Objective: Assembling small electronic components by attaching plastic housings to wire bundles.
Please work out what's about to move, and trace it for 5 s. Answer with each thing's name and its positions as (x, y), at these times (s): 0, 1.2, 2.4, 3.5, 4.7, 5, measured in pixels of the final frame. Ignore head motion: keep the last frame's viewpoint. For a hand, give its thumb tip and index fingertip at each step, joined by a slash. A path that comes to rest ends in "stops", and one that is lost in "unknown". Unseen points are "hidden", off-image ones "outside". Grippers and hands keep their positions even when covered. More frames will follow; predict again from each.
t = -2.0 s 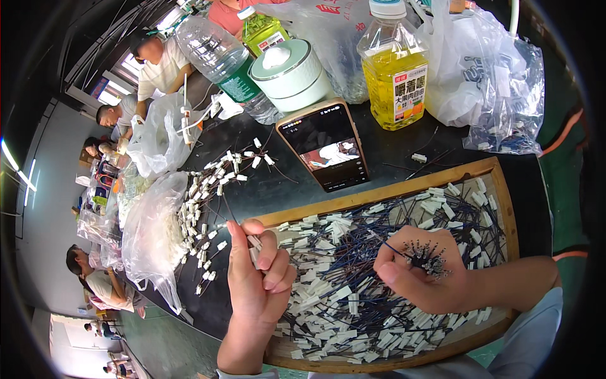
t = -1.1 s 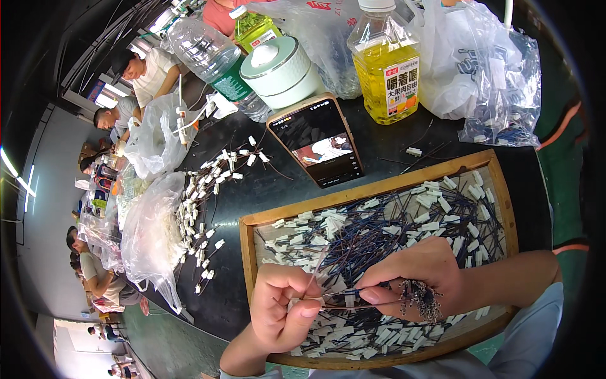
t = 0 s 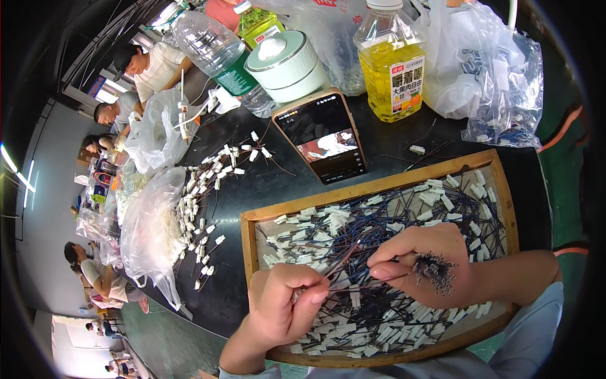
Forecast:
bundle of dark blue wires: (433, 270) (439, 272) (430, 262) (414, 261) (426, 272) (421, 274)
few white connectors with brown wires: (298, 295) (309, 292) (275, 239) (279, 225) (366, 276) hidden
left hand: (329, 284)/(313, 278) (329, 292)/(326, 267) (277, 243)/(278, 214) (264, 235)/(268, 215) (350, 290)/(355, 266) (271, 233)/(284, 222)
right hand: (381, 277)/(377, 265) (384, 287)/(382, 270) (377, 284)/(369, 269) (381, 269)/(383, 252) (378, 285)/(377, 272) (370, 293)/(373, 276)

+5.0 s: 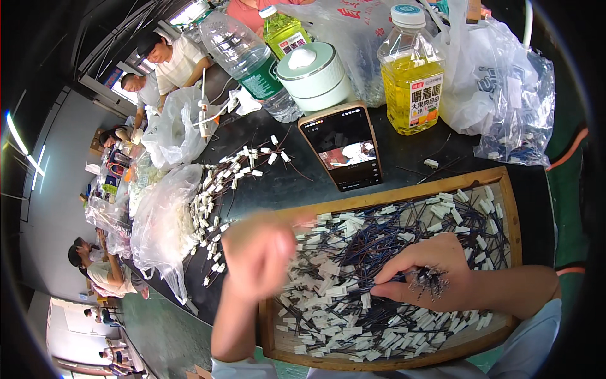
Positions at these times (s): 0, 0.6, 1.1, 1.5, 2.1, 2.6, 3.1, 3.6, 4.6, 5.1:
bundle of dark blue wires: (428, 280) (450, 267) (436, 267) (432, 267) (426, 266) (424, 267) (421, 268) stops
left hand: (291, 234)/(303, 224) (259, 156)/(263, 147) (276, 167)/(265, 161) (280, 159)/(279, 154) (276, 152)/(268, 147) (276, 146)/(271, 139) (292, 155)/(278, 147) (284, 156)/(270, 154) (249, 127)/(253, 141) (277, 153)/(263, 153)
right hand: (380, 296)/(384, 280) (402, 265)/(416, 264) (393, 266)/(407, 264) (390, 266)/(405, 263) (387, 269)/(401, 264) (385, 269)/(399, 265) stops

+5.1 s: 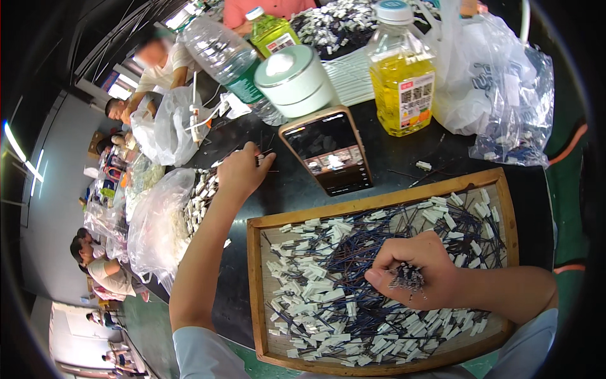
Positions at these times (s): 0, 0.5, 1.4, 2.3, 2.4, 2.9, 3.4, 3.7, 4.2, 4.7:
bundle of dark blue wires: (407, 277) (429, 260) (421, 272) (413, 273) (411, 275) (411, 273) (409, 274) stops
bunch of white connectors with brown wires: hidden hidden hidden hidden hidden hidden hidden hidden (218, 141) (215, 166)
left hand: (269, 156)/(255, 155) (267, 144)/(260, 143) (247, 168)/(233, 177) (251, 181)/(261, 167) (252, 187)/(270, 170) (237, 164)/(235, 159) (240, 173)/(235, 171) (243, 159)/(238, 154) (230, 149)/(230, 147) (207, 148)/(213, 149)
right hand: (370, 282)/(383, 276) (388, 261)/(401, 265) (379, 275)/(389, 277) (372, 278)/(385, 276) (371, 277)/(386, 275) (370, 278)/(385, 276) (368, 277)/(384, 275) stops

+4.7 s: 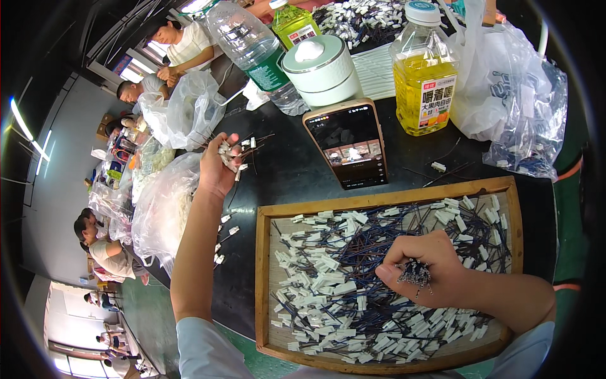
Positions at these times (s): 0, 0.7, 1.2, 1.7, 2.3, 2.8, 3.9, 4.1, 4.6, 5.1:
bunch of white connectors with brown wires: (227, 153) (239, 137) (240, 139) (232, 149) (253, 144) (237, 142) (236, 166) (237, 162) (260, 141) (275, 137)
left hand: (220, 135)/(226, 136) (246, 145)/(244, 139) (241, 145)/(236, 145) (234, 152)/(233, 147) (252, 152)/(244, 147) (247, 137)/(251, 140) (236, 141)/(244, 151) (239, 144)/(246, 152) (271, 145)/(265, 153) (291, 144)/(277, 155)

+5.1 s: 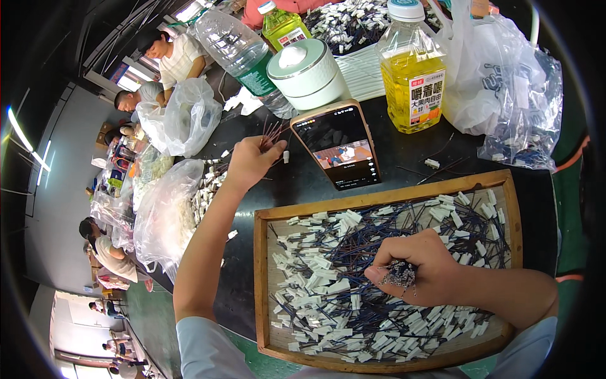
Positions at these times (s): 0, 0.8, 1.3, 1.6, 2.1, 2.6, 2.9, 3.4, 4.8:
bundle of dark blue wires: (401, 273) (401, 273) (404, 269) (422, 245) (427, 280) (428, 283) (412, 287) (422, 293) (439, 266)
bunch of white connectors with brown wires: (268, 141) (244, 151) (248, 157) (218, 180) (263, 254) (296, 273) (289, 278) (296, 285) (262, 255)
left hand: (284, 147)/(272, 159) (251, 154)/(255, 154) (249, 165)/(246, 160) (209, 162)/(222, 167) (277, 251)/(310, 249) (329, 276)/(334, 269) (324, 280)/(329, 271) (335, 287)/(330, 281) (254, 222)/(270, 250)
right hand: (367, 281)/(383, 272) (369, 284)/(383, 272) (372, 276)/(382, 271) (393, 250)/(397, 243) (392, 273)/(396, 261) (383, 286)/(385, 277) (384, 290)/(386, 271) (381, 293)/(379, 283) (383, 277)/(386, 268)

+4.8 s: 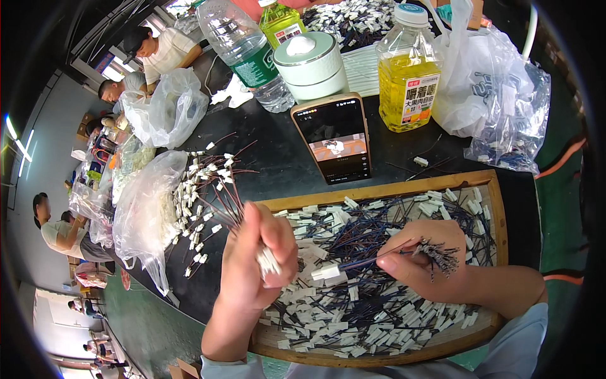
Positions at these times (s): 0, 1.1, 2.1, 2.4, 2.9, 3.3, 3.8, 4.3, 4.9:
bundle of dark blue wires: (437, 254) (416, 266) (400, 304) (399, 307) (395, 308) (413, 287) (431, 275) (418, 266) (423, 280)
bunch of white connectors with brown wires: (258, 246) (285, 244) (340, 309) (346, 312) (342, 308) (311, 290) (296, 272) (254, 228) (299, 271)
left hand: (248, 211)/(266, 240) (284, 233)/(308, 240) (363, 315)/(345, 289) (365, 315)/(352, 294) (365, 309)/(355, 288) (346, 290)/(326, 273) (330, 274)/(311, 267) (250, 209)/(278, 219) (319, 268)/(316, 263)
right hand: (382, 266)/(384, 257) (378, 270)/(384, 253) (383, 310)/(368, 297) (392, 309)/(367, 299) (393, 311)/(363, 299) (382, 297)/(375, 279) (382, 281)/(379, 270) (373, 285)/(373, 271) (378, 284)/(382, 271)

